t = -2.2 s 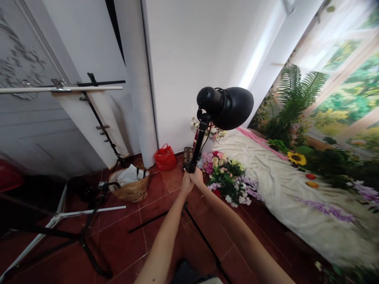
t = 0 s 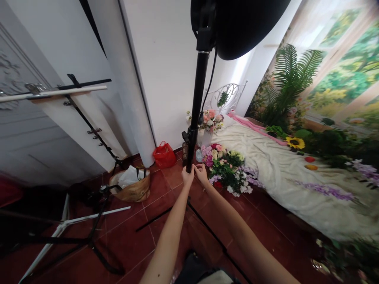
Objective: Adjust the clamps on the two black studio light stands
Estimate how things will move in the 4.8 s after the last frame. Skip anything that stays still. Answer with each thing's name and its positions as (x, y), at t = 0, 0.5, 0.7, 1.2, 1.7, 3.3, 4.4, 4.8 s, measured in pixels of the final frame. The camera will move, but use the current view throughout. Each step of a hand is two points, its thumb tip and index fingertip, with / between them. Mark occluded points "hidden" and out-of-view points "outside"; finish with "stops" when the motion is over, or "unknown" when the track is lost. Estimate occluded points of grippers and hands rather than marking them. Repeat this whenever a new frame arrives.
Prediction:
left hand: (193, 166)/(192, 168) (194, 166)/(193, 167) (194, 165)/(193, 167) (194, 166)/(193, 167) (195, 166)/(193, 167) outside unknown

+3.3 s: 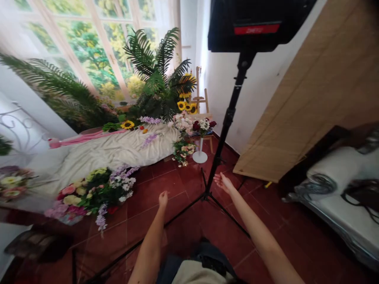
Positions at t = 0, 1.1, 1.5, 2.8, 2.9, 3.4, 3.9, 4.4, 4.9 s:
black light stand with red-labelled ZHEYU LED light: (229, 118) (224, 118) (224, 118) (223, 120) (225, 120) (227, 111) (224, 131) (221, 144) (221, 146)
left hand: (170, 186)/(169, 191) (230, 145)/(226, 151) (228, 146)/(225, 150) (226, 147)/(224, 151) (226, 147)/(224, 151) (229, 151)/(225, 151) (229, 153)/(224, 151) (226, 152)/(223, 151) (226, 153)/(223, 151)
right hand: (221, 173)/(216, 176) (230, 157)/(231, 157) (228, 159)/(230, 157) (231, 137)/(239, 128) (228, 128)/(235, 118) (226, 117)/(231, 111) (222, 134)/(226, 131) (219, 148)/(222, 145) (220, 149)/(222, 146)

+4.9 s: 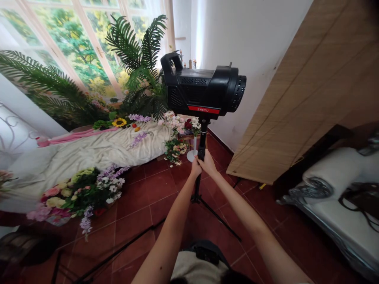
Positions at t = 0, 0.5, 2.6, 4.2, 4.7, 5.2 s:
right hand: (196, 156)/(200, 152) (209, 165)/(211, 162) (207, 168)/(210, 168) (83, 227)/(92, 221) outside outside

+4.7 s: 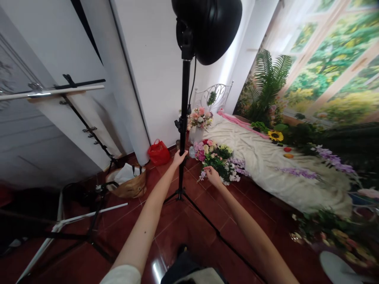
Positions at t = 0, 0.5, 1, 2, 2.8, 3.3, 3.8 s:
black light stand with dome reflector lamp: (184, 117) (186, 118) (187, 118) (187, 120) (186, 116) (185, 116) (186, 98)
right hand: (207, 171)/(205, 170) (188, 160)/(186, 156) (185, 157)/(184, 155) (184, 159)/(183, 153) unknown

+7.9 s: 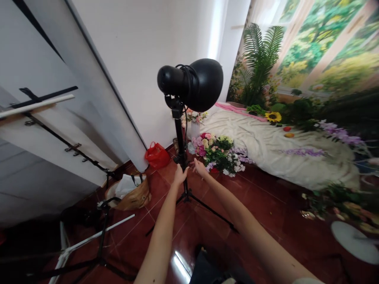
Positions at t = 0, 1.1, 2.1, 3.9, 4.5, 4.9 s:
black light stand with dome reflector lamp: (181, 148) (210, 169) hidden hidden hidden hidden
left hand: (188, 167)/(183, 161) (288, 256)/(289, 258) unknown
right hand: (193, 162)/(192, 166) outside unknown

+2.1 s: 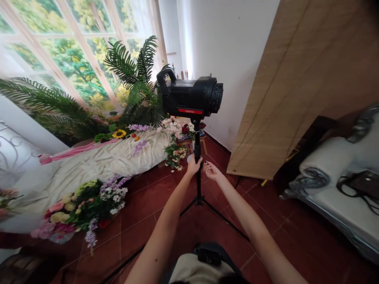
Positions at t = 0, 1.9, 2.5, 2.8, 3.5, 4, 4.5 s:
black light stand with red-labelled ZHEYU LED light: (197, 150) (197, 150) (197, 121) stops
right hand: (206, 161)/(203, 161) (193, 155)/(197, 149) (191, 128)/(194, 120) (191, 125)/(194, 117) (205, 158)/(206, 164) (203, 167)/(204, 169) (206, 164)/(207, 166)

